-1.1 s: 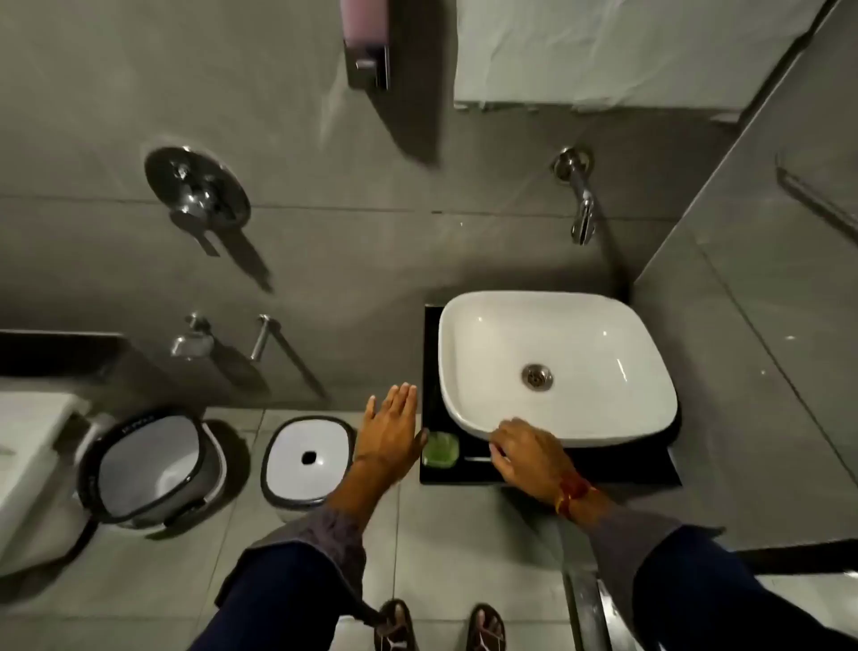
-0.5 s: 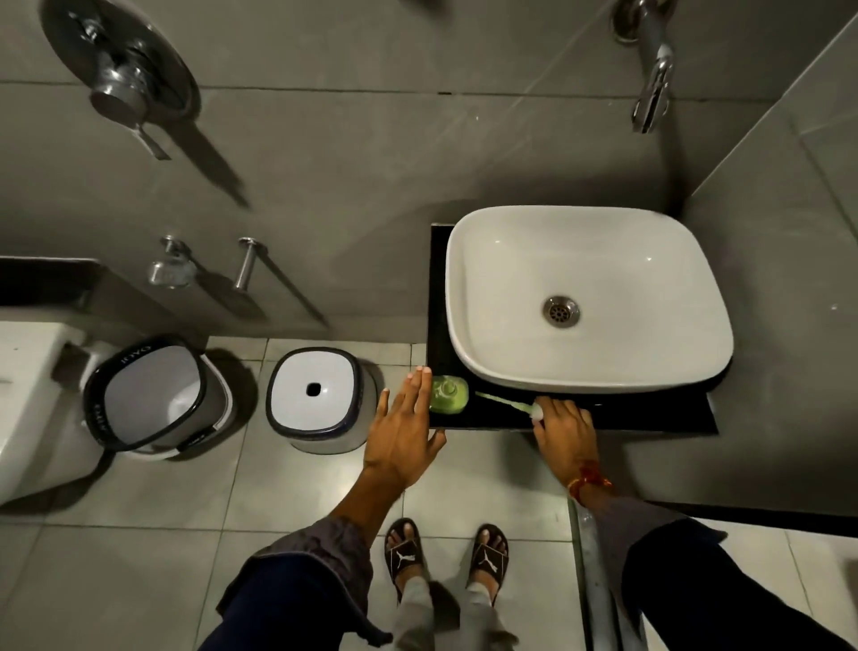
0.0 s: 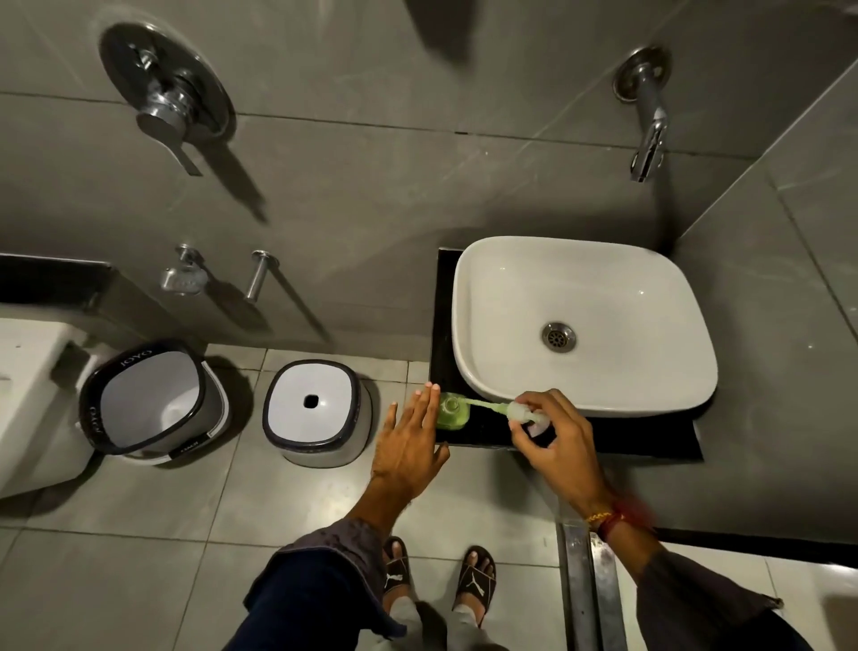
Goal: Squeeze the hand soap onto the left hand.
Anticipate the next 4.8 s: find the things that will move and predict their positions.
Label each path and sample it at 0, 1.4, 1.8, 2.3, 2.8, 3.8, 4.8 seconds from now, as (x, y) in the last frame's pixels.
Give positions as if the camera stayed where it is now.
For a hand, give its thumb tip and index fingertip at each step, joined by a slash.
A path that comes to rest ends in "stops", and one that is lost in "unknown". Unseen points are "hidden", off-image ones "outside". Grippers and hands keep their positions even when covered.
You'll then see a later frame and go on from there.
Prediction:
white soap pump with tube: (519, 412) (454, 396) stops
right hand: (513, 423)/(519, 406) (438, 404)/(461, 402) (451, 416)/(440, 379) (445, 405)/(455, 387) (448, 423)/(442, 388) (440, 404)/(457, 393) (436, 411)/(461, 378)

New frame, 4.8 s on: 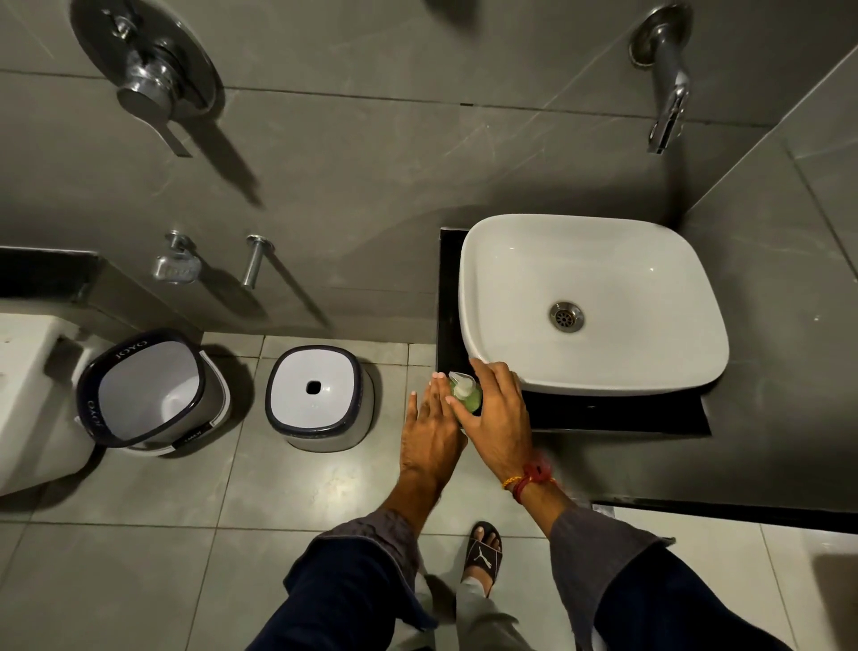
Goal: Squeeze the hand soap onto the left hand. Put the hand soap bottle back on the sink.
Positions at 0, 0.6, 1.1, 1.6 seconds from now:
left hand: (464, 428)/(451, 379) (456, 427)/(447, 378) (444, 415)/(437, 368) (450, 402)/(434, 353)
right hand: (449, 397)/(473, 363) (459, 418)/(457, 391) (468, 410)/(470, 380) (474, 407)/(477, 372)

